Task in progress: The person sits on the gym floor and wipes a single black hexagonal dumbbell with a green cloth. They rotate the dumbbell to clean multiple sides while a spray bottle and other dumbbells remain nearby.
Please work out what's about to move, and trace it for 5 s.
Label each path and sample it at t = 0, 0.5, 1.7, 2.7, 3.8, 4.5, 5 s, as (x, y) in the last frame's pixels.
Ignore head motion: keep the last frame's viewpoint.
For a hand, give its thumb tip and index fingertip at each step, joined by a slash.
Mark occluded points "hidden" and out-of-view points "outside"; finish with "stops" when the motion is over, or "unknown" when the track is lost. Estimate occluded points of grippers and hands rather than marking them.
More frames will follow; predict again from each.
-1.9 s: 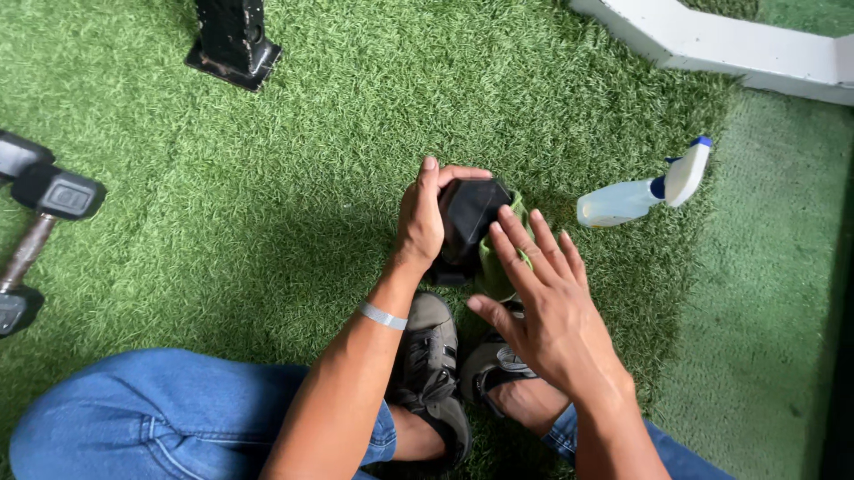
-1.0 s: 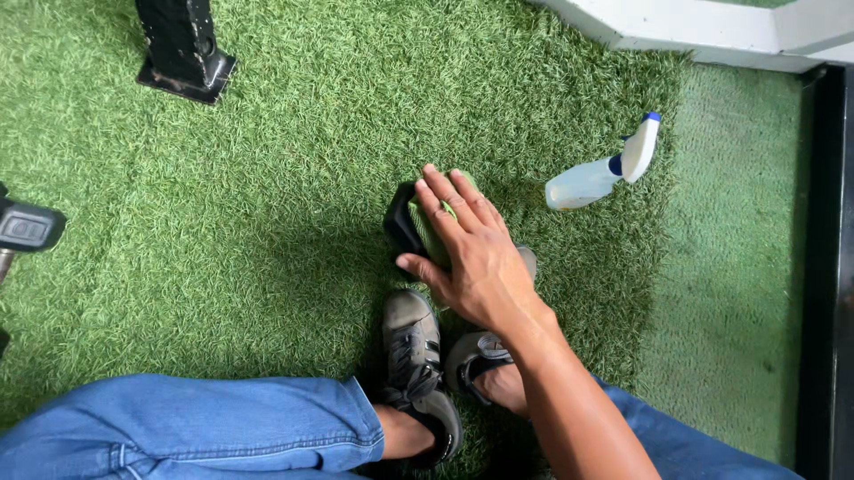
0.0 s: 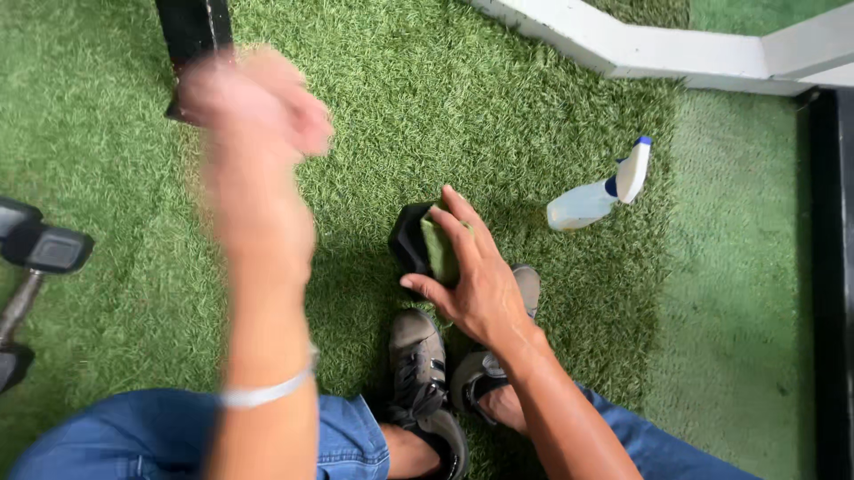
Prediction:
black hexagonal dumbbell: (414, 243) (416, 245) (424, 229) (435, 202) (447, 224) (448, 222) (438, 227)
green cloth: (439, 248) (434, 247) (452, 233) (476, 236) stops
left hand: (235, 91)/(290, 123) (392, 205)/(434, 212) (388, 217)/(404, 218) (385, 174)/(418, 169) (408, 207)/(428, 191) (414, 204)/(434, 193) (397, 214)/(415, 203)
right hand: (406, 293)/(436, 218) (412, 270)/(420, 212) (437, 269)/(443, 209) (438, 278)/(453, 228) (461, 296)/(488, 239) (455, 290)/(489, 234) (448, 290)/(481, 239)

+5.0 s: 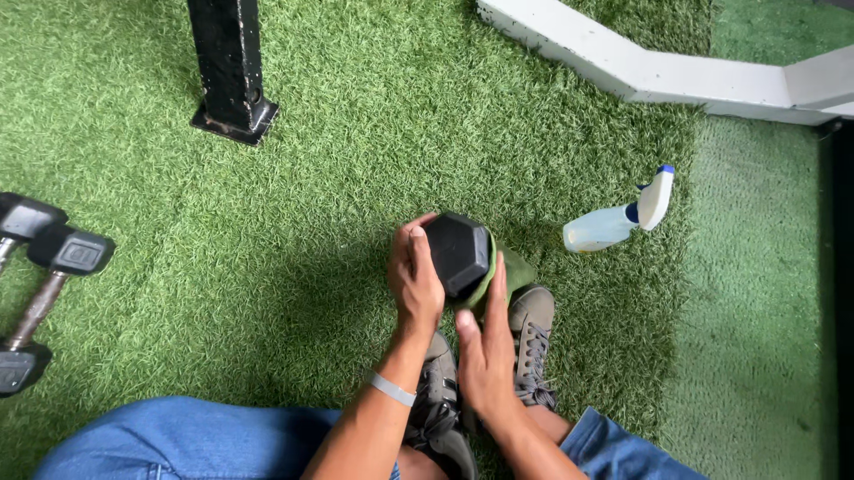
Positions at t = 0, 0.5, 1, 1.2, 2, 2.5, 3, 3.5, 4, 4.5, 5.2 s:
black hexagonal dumbbell: (456, 255) (471, 264) (395, 203) (381, 189) (410, 216) (394, 236) (409, 211) (416, 215) (417, 214) (422, 220) (421, 211)
green cloth: (499, 272) (499, 294) (456, 250) (419, 243) (446, 253) (440, 267) (450, 215) (449, 209) (449, 224) (452, 218) (456, 200)
left hand: (415, 240)/(434, 228) (446, 245)/(446, 240) (368, 171)/(371, 180) (353, 156)/(353, 142) (384, 169)/(399, 174) (367, 191)/(388, 191) (396, 164)/(399, 184) (407, 163)/(414, 181) (416, 164)/(408, 162) (427, 278)/(436, 167) (423, 270)/(428, 175)
right hand: (466, 321)/(500, 269) (518, 295)/(507, 255) (426, 265)/(434, 216) (426, 246)/(432, 207) (430, 249)/(439, 215) (412, 290)/(428, 238) (425, 268)/(436, 206) (428, 262)/(451, 197) (434, 270)/(454, 214) (458, 269)/(456, 212) (435, 226)/(446, 173)

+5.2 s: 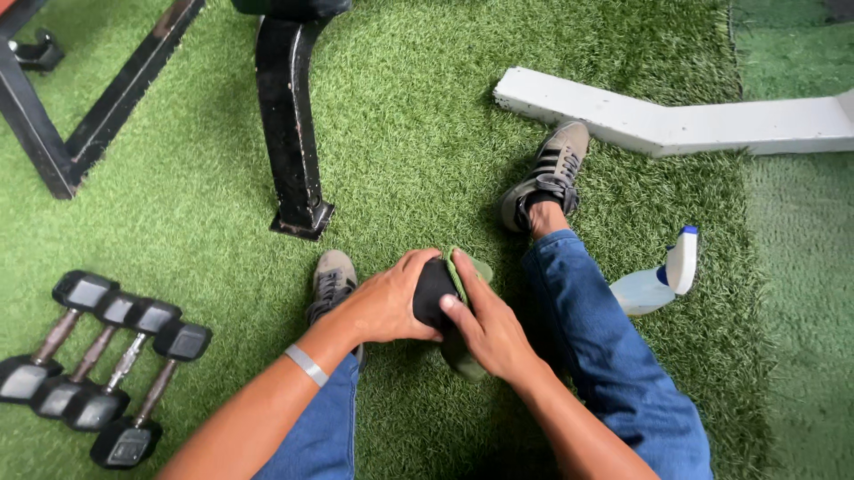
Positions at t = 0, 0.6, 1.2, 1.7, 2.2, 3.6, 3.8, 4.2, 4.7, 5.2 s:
black hexagonal dumbbell: (435, 295) (441, 296) (435, 297) (436, 296) (437, 295) (438, 279) (437, 285) (488, 285) (441, 274) (435, 284)
green cloth: (464, 283) (471, 284) (469, 309) (480, 304) (485, 304) (457, 299) (466, 297) (516, 291) (469, 237) (459, 259)
left hand: (441, 349)/(442, 262) (451, 347)/(445, 254) (437, 347)/(437, 262) (441, 346)/(435, 262) (438, 345)/(435, 263) (443, 323)/(431, 250) (443, 330)/(430, 258) (483, 340)/(468, 268) (448, 320)/(434, 259) (443, 311)/(439, 248)
right hand: (446, 309)/(455, 259) (439, 341)/(462, 278) (443, 377)/(460, 310) (468, 339)/(469, 294) (463, 345)/(474, 298) (435, 345)/(467, 276) (436, 356)/(464, 293) (576, 179)/(592, 176) (447, 297)/(449, 249) (426, 316)/(433, 264)

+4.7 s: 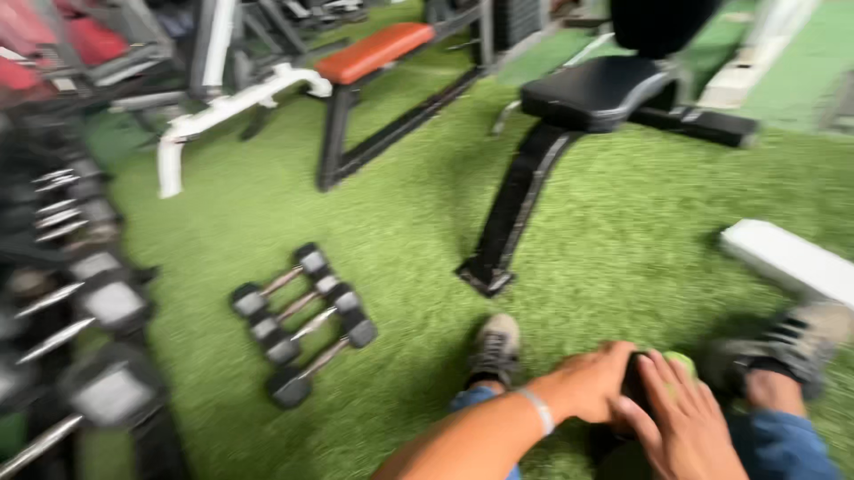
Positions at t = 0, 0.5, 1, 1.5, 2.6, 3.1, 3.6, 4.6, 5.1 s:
black hexagonal dumbbell: (632, 387) (627, 394) (625, 388) (620, 391) (616, 398) (616, 402) (606, 410) (620, 396) (625, 393)
green cloth: (674, 365) (667, 382) (658, 405) (658, 395) (642, 396) (643, 391) (626, 377) (651, 403) (657, 415)
left hand: (638, 436)/(630, 370) (626, 425)/(637, 361) (625, 438)/(626, 364) (618, 436)/(624, 369) (622, 454)/(631, 370) (628, 457)/(620, 374) (618, 449)/(618, 373) stops
right hand: (627, 413)/(644, 366) (611, 420)/(632, 374) (605, 458)/(628, 407) (609, 439)/(626, 393) (632, 447)/(639, 408) (638, 427)/(636, 387) (599, 428)/(607, 380) (623, 455)/(635, 402) (614, 473)/(644, 416)

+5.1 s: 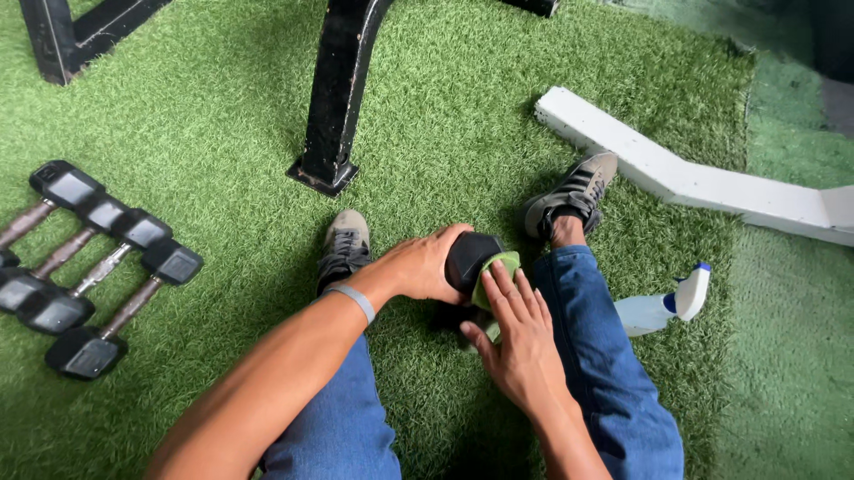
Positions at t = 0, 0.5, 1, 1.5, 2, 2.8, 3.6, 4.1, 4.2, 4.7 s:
black hexagonal dumbbell: (468, 264) (457, 266) (456, 279) (464, 259) (468, 264) (474, 262) (481, 256) (494, 250) stops
green cloth: (495, 277) (480, 250) (476, 243) (486, 264) (494, 272) (498, 280) (504, 271) (514, 263) (518, 260) (510, 270)
left hand: (467, 311)/(474, 238) (463, 304)/(466, 241) (446, 287)/(460, 231) (468, 304)/(471, 241) (478, 312)/(472, 243) (482, 304)/(469, 238) (487, 280)/(479, 228) (506, 282)/(471, 238) stops
right hand: (462, 336)/(484, 281) (443, 313)/(468, 257) (436, 294)/(454, 247) (451, 323)/(469, 271) (489, 299)/(487, 262) (474, 320)/(504, 264) (473, 301)/(512, 253) (472, 304)/(524, 257) (480, 300)/(529, 251) (465, 313)/(516, 264)

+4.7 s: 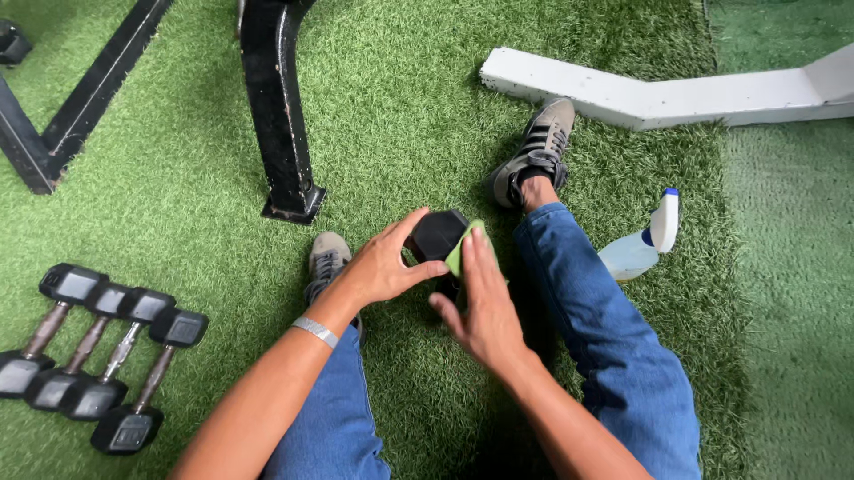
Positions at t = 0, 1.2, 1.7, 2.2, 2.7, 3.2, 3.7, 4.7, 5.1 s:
green cloth: (462, 251) (479, 257) (469, 251) (463, 253) (463, 253) (460, 264) (463, 269) (481, 254) (482, 266)
left hand: (451, 269)/(427, 214) (455, 273)/(420, 222) (455, 286)/(431, 225) (458, 288)/(433, 224) (454, 283)/(429, 223) (455, 277)/(427, 214) (444, 267)/(414, 213) (458, 277)/(436, 223) (452, 265)/(424, 215)
right hand: (432, 305)/(465, 243) (433, 306)/(478, 239) (437, 304)/(475, 231) (439, 304)/(470, 233) (436, 309)/(467, 239) (427, 326)/(466, 249) (430, 310)/(466, 242) (435, 300)/(493, 237) (439, 302)/(480, 249)

